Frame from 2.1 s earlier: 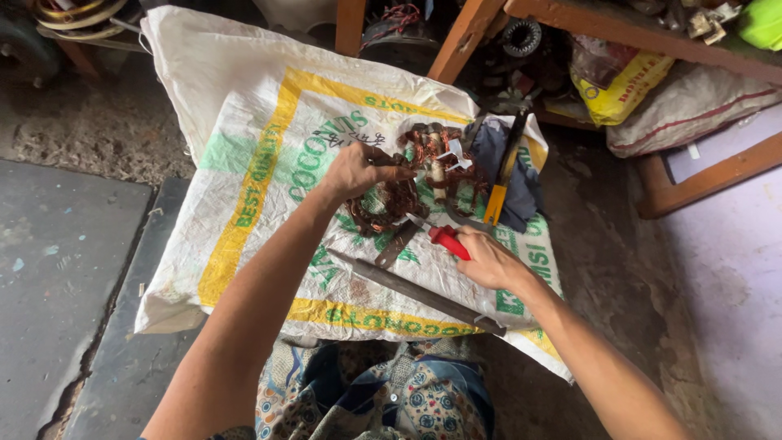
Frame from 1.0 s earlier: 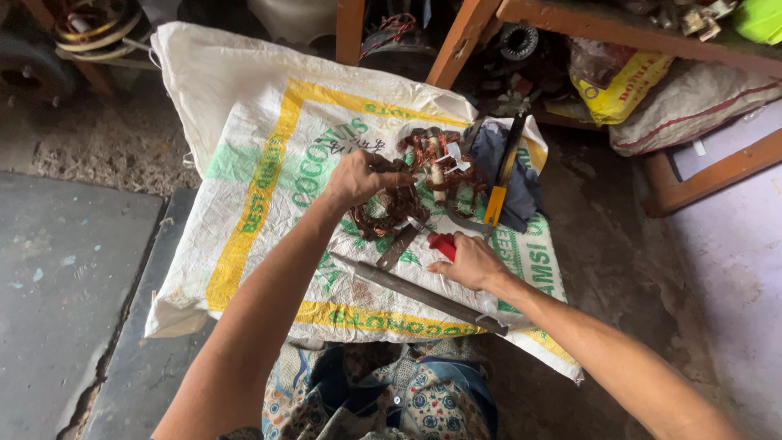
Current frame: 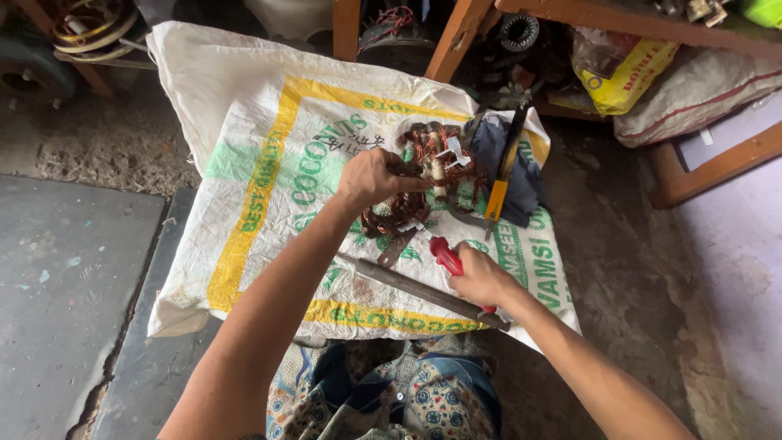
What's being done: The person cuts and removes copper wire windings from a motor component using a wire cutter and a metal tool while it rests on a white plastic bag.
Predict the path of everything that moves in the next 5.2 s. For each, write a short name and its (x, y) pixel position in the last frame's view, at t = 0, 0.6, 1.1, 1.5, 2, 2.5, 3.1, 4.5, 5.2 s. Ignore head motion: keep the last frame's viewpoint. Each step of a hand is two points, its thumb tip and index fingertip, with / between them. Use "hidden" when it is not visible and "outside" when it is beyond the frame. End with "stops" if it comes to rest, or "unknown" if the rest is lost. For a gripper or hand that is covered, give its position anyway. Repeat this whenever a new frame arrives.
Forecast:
red-handled wire cutter: (442, 251) (459, 237) (488, 199) (448, 215) (464, 197) (461, 200) (452, 229) stops
left hand: (428, 187)/(401, 180) (429, 181)/(389, 180) (421, 175)/(390, 182) (425, 177)/(390, 179) (420, 176)/(390, 173) (419, 170)/(375, 170) (410, 172)/(383, 181) (411, 180)/(381, 177) (419, 176)/(380, 176)
right hand: (459, 284)/(459, 265) (479, 264)/(472, 250) (480, 217)/(471, 202) (428, 228)/(435, 203) (447, 193)/(459, 178) (444, 207)/(451, 197) (464, 270)/(465, 250) (469, 267)/(451, 259) (471, 253)/(458, 240)

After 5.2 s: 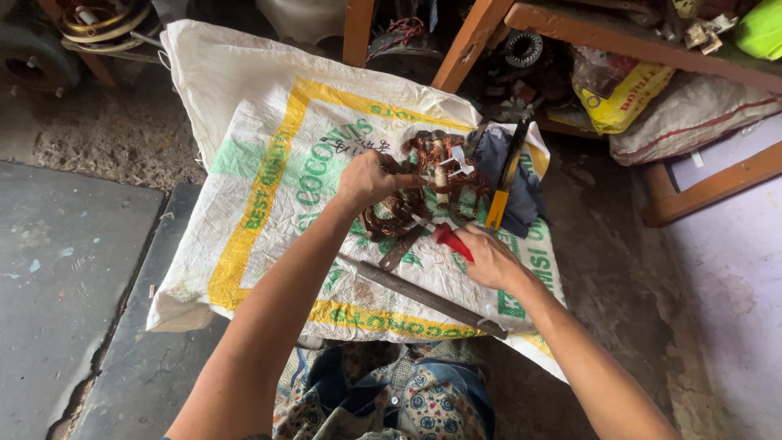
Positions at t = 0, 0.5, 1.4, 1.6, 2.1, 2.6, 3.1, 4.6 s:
red-handled wire cutter: (447, 236) (448, 239) (444, 239) (444, 240) (442, 251) (436, 253) (445, 251) (447, 252)
left hand: (421, 184)/(382, 182) (419, 185)/(379, 188) (418, 183)/(387, 178) (416, 183)/(373, 175) (424, 190)/(401, 181) (426, 194)/(390, 186) stops
right hand: (468, 261)/(456, 248) (460, 264)/(456, 259) (433, 274)/(463, 257) (432, 275)/(462, 253) (443, 275)/(446, 269) (448, 289)/(447, 274) (458, 282)/(455, 272) (432, 277)/(462, 274)

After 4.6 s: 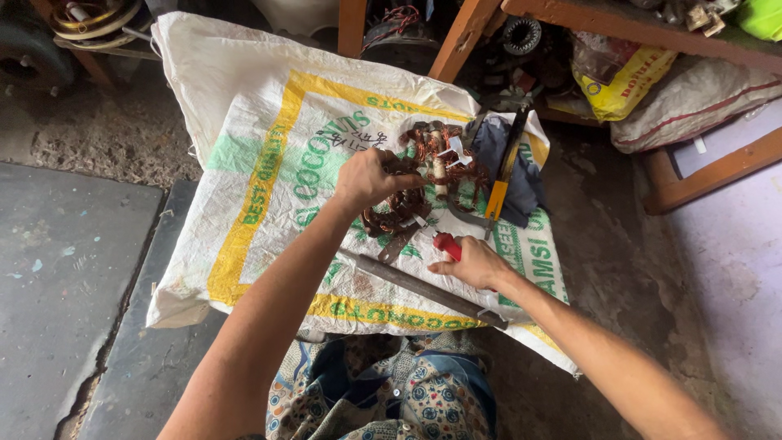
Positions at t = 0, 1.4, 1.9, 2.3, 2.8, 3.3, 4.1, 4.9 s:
red-handled wire cutter: (446, 243) (460, 215) (476, 200) (482, 183) (458, 219) (444, 236) stops
right hand: (431, 268)/(461, 265) (437, 225)/(444, 217) (459, 193)/(472, 176) (451, 189)/(466, 174) (437, 225)/(441, 207) (472, 265)/(467, 261) (473, 272)/(471, 260) (475, 272)/(474, 265)

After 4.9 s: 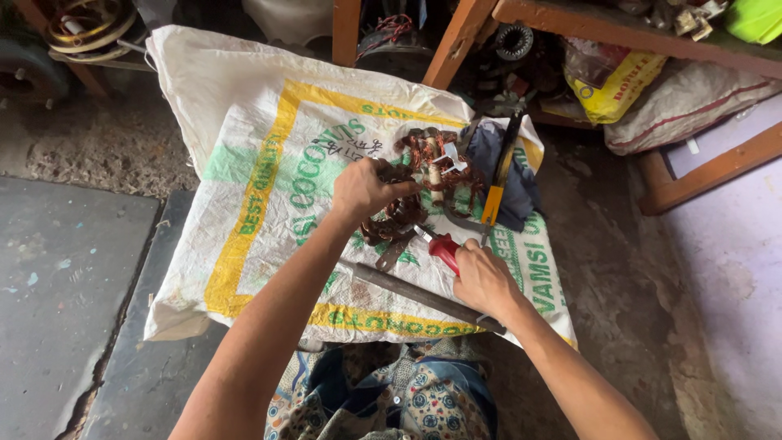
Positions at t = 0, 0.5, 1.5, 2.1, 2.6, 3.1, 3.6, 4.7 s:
left hand: (419, 190)/(392, 187) (416, 190)/(384, 192) (418, 192)/(392, 187) (430, 207)/(401, 183) (424, 202)/(391, 188) (422, 199)/(390, 193) stops
right hand: (472, 279)/(471, 273) (466, 277)/(467, 269) (431, 270)/(458, 240) (443, 280)/(447, 273) (462, 278)/(461, 261) (460, 268)/(453, 260) (462, 264)/(458, 264) (460, 274)/(455, 246)

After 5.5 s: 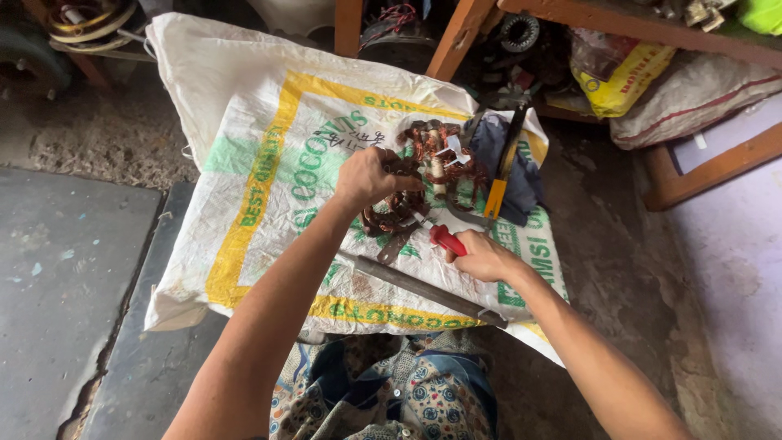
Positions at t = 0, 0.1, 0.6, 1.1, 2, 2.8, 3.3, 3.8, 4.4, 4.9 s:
left hand: (420, 191)/(386, 181) (420, 187)/(377, 176) (419, 187)/(375, 172) (417, 184)/(397, 174) (429, 190)/(406, 168) (426, 193)/(407, 180) (425, 189)/(409, 172) (409, 175)/(374, 154) (427, 186)/(404, 173) (428, 186)/(404, 171)
right hand: (461, 266)/(455, 261) (461, 266)/(456, 262) (451, 253)/(464, 240) (436, 268)/(459, 251) (462, 274)/(462, 250) (474, 254)/(464, 253) (454, 250)/(468, 223) (469, 226)/(461, 214) (442, 276)/(437, 262) (457, 267)/(458, 252)

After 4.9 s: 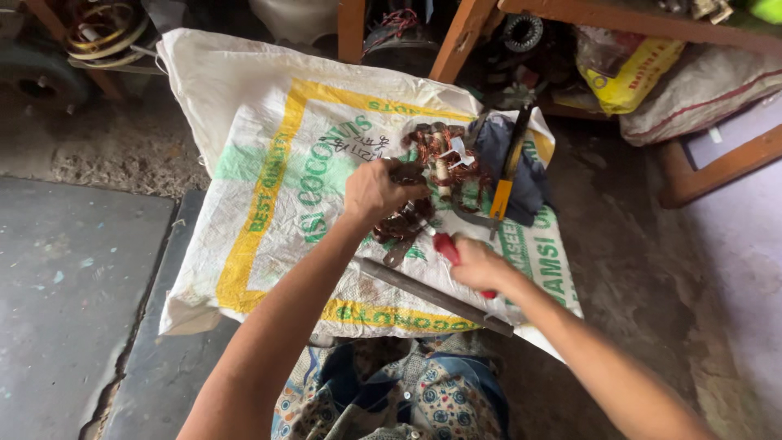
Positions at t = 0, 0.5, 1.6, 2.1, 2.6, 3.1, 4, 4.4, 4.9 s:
red-handled wire cutter: (445, 246) (451, 246) (433, 230) (449, 240) (444, 243) (442, 242) (447, 243) (445, 242) (423, 234)
left hand: (425, 191)/(400, 177) (418, 192)/(386, 191) (429, 195)/(392, 189) (426, 192)/(391, 184) (423, 191)/(399, 184) (423, 194)/(399, 181) (425, 196)/(402, 179) (424, 196)/(396, 182) (418, 188)/(391, 183)
right hand: (456, 271)/(457, 256) (471, 276)/(458, 270) (445, 253)/(451, 246) (444, 258)/(457, 256) (428, 275)/(459, 268) (431, 272)/(459, 264) (465, 268)/(460, 249) (460, 272)/(449, 265) (441, 264)/(442, 260)

